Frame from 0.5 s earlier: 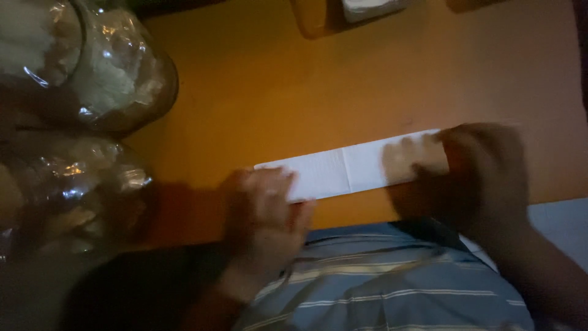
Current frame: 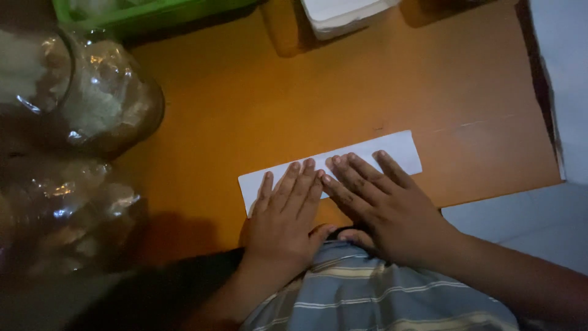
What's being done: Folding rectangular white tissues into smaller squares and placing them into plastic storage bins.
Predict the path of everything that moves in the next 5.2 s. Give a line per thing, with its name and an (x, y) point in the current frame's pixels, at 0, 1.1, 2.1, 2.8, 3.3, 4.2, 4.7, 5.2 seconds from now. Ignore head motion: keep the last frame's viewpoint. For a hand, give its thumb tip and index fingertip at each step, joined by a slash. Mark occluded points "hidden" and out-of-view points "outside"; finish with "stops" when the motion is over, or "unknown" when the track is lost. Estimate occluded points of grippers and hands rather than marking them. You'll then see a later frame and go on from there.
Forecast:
white folded tissue: (329, 174) (326, 173) (339, 153) (338, 162) (339, 159) (339, 162) (358, 158) (383, 148)
left hand: (336, 223)/(321, 173) (268, 195)/(256, 172) (253, 165)/(266, 159) (328, 191)/(324, 152) (318, 191)/(300, 141) (276, 165)/(264, 159) (359, 169)/(346, 128) (334, 148)/(335, 141)
right hand: (336, 236)/(324, 176) (412, 190)/(392, 125) (420, 148)/(420, 125) (380, 196)/(371, 136) (362, 186)/(374, 124) (357, 210)/(352, 168) (354, 197)/(350, 169) (359, 198)/(351, 176)

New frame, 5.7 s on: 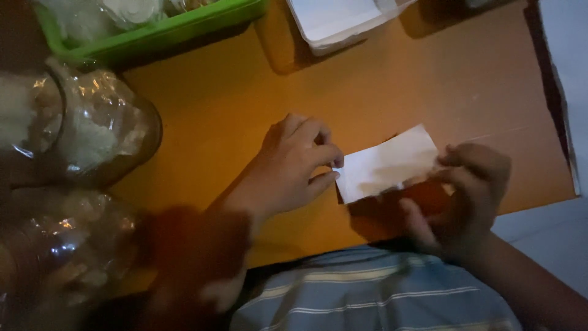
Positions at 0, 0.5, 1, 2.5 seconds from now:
white folded tissue: (386, 165) (383, 162) (384, 168) (366, 190)
left hand: (335, 173)/(337, 165) (335, 164)/(337, 164) (334, 165)/(335, 156) (349, 183)/(343, 178)
right hand: (404, 199)/(427, 176) (337, 235)/(337, 180) (341, 239)/(336, 193) (380, 198)/(374, 157)

